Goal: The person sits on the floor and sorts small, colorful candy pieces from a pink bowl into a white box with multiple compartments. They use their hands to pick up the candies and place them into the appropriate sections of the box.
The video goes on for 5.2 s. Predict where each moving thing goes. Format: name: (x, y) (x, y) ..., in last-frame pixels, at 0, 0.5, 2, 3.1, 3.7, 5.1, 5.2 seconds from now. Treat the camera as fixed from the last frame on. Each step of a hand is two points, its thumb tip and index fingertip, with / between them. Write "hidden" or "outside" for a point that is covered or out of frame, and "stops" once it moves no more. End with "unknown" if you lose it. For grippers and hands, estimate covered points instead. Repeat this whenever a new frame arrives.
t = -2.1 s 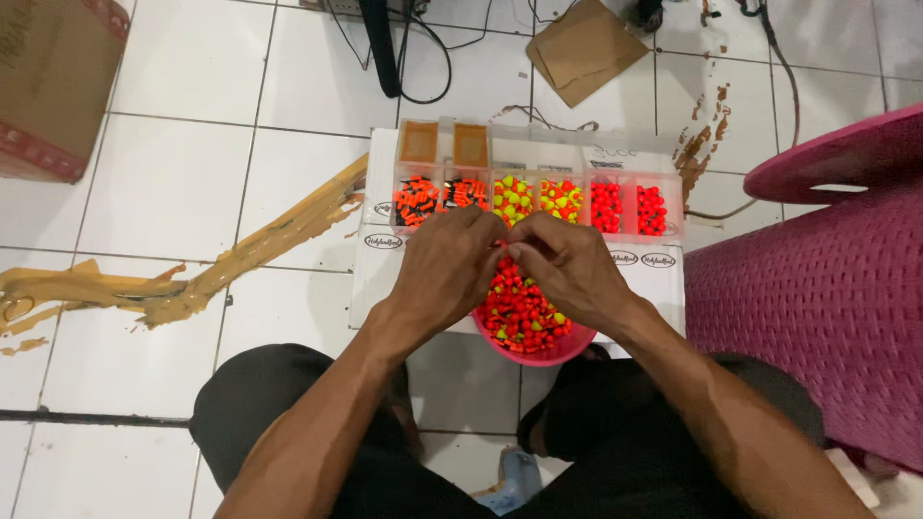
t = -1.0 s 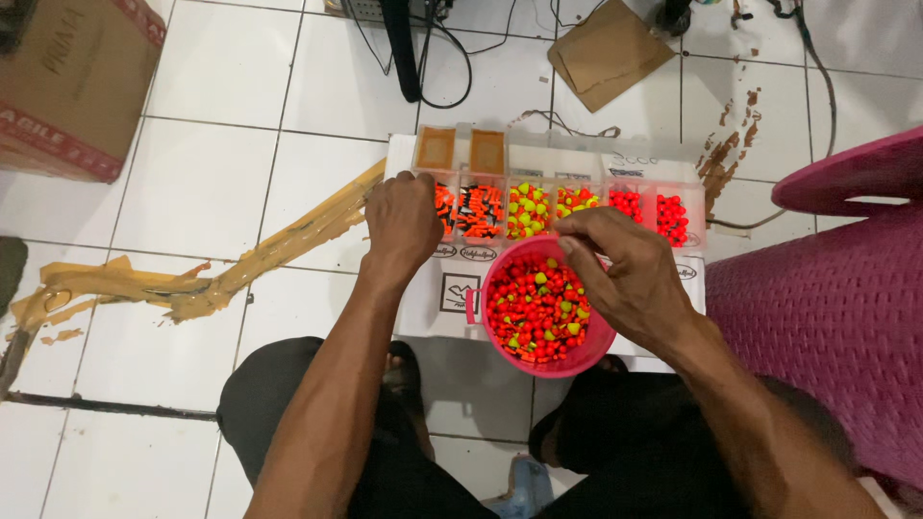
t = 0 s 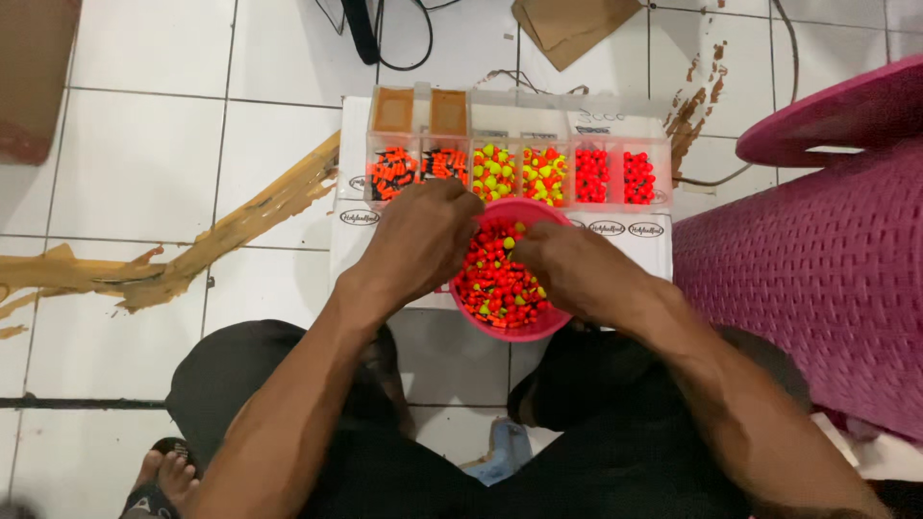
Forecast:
left hand: (467, 224)/(474, 219) (455, 233)/(464, 228) (487, 233)/(491, 233) (471, 218)/(485, 217) (362, 177)/(363, 166) (456, 243)/(455, 230) (449, 246)/(452, 233)
right hand: (539, 270)/(531, 268) (520, 284)/(517, 279) (517, 235)/(507, 234) (506, 224)/(493, 216) (526, 216)/(513, 206) (521, 281)/(499, 266) (521, 287)/(506, 278)

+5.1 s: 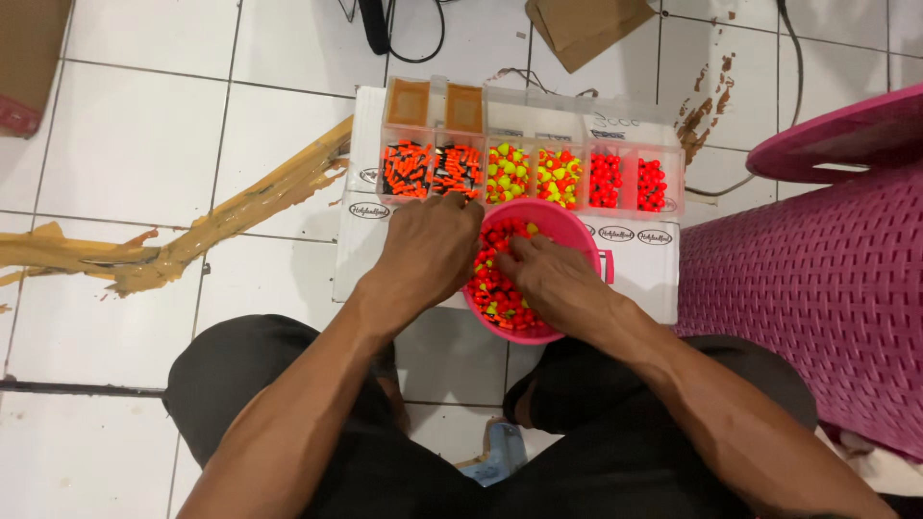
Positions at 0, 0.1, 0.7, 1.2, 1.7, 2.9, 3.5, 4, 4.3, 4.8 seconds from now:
left hand: (469, 240)/(469, 227) (462, 243)/(465, 230) (456, 245)/(462, 231) (454, 253)/(459, 239) (454, 252)/(459, 239) (479, 235)/(477, 226) (510, 234)/(521, 227) (380, 140)/(379, 137) (374, 148)/(375, 147) (438, 171)/(440, 163)
right hand: (530, 281)/(507, 265) (529, 287)/(514, 277) (520, 276)/(510, 267) (529, 274)/(517, 261) (540, 285)/(528, 283) (554, 254)/(547, 258) (532, 228)/(536, 227) (540, 216)/(541, 212) (549, 220)/(550, 215) (551, 220)/(554, 223)

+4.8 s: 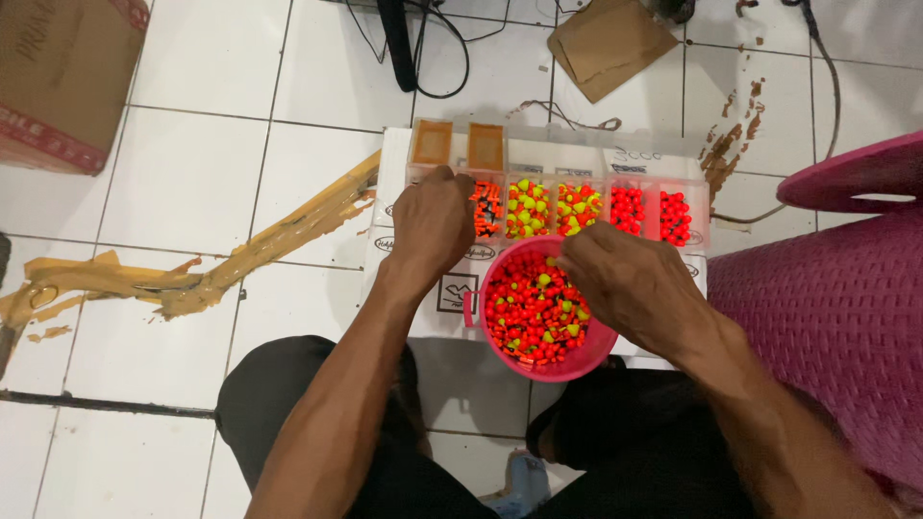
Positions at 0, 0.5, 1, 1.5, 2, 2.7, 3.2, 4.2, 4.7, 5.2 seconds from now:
left hand: (462, 210)/(463, 202) (488, 253)/(488, 248) (483, 279)/(490, 267) (479, 288)/(492, 264) (482, 293)/(490, 263) (479, 292)/(489, 264) (478, 293)/(488, 266) (489, 310)/(492, 266) (482, 296)/(491, 270) (498, 282)/(511, 282)
right hand: (570, 262)/(573, 264) (596, 258)/(595, 263) (561, 309)/(552, 312) (524, 275)/(539, 274) (533, 285)/(531, 281) (542, 288)/(539, 280) (533, 325)/(533, 318) (508, 330)/(518, 333) (518, 320)/(515, 324) (556, 289)/(553, 285)

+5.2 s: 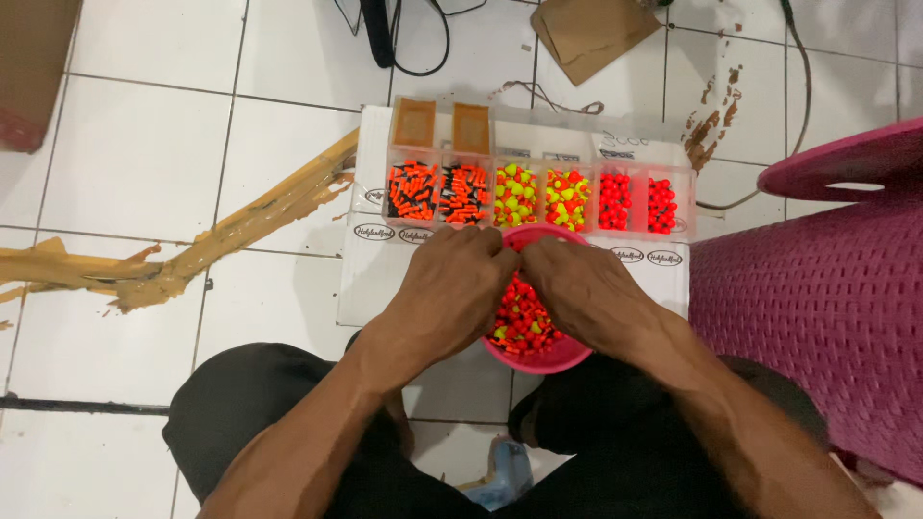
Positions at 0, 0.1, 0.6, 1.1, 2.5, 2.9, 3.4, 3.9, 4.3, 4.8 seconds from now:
left hand: (486, 275)/(499, 275) (487, 269)/(499, 274) (418, 196)/(420, 193) (451, 201)/(451, 203) (464, 279)/(478, 264) (460, 288)/(476, 268) (512, 278)/(520, 263) (447, 203)/(447, 194) (453, 210)/(457, 199) (464, 195)/(462, 182)
right hand: (543, 280)/(540, 277) (534, 279)/(535, 277) (572, 239)/(573, 235) (573, 253)/(576, 258) (530, 321)/(531, 313) (524, 319)/(519, 316) (545, 269)/(538, 263) (568, 233)/(558, 221) (580, 241)/(571, 227) (605, 233)/(595, 234)

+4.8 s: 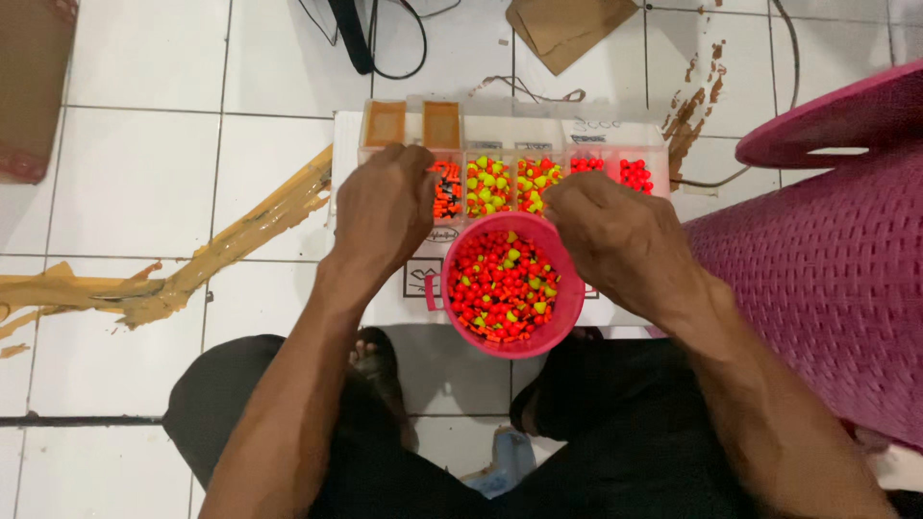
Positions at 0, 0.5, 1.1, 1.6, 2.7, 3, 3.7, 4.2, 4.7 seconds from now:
left hand: (428, 183)/(427, 171) (445, 268)/(443, 255) (442, 275)/(446, 254) (456, 268)/(460, 249) (445, 268)/(449, 252) (436, 270)/(442, 252) stops
right hand: (561, 209)/(552, 210) (525, 284)/(510, 277) (486, 280)/(478, 277) (496, 239)/(489, 244) (509, 188)/(506, 185) (511, 194)/(504, 195) (526, 198)/(513, 206) (526, 196)/(514, 209) (518, 246)/(509, 251)

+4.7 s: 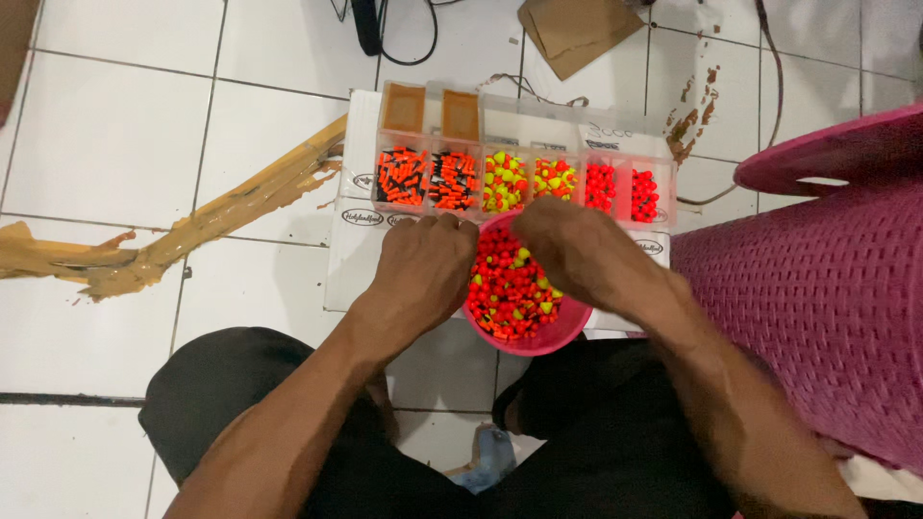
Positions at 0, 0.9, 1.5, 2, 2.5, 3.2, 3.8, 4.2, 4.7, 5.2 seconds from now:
pink bowl of candies: (529, 283) (529, 286) (537, 303) (538, 303) (533, 298) stops
left hand: (451, 264)/(457, 245) (456, 272)/(462, 254) (463, 288)/(473, 272) (466, 287)/(474, 269) (468, 283)/(465, 259) (469, 276)/(466, 256) (466, 281)/(469, 259) stops
right hand: (537, 243)/(525, 247) (537, 249)/(518, 237) (532, 198)/(522, 196) (550, 204)/(535, 216) (549, 207)/(526, 213) (520, 284)/(520, 272) (517, 284)/(517, 275) (514, 286)/(516, 280) (549, 215)/(543, 207) (536, 170)/(522, 175)

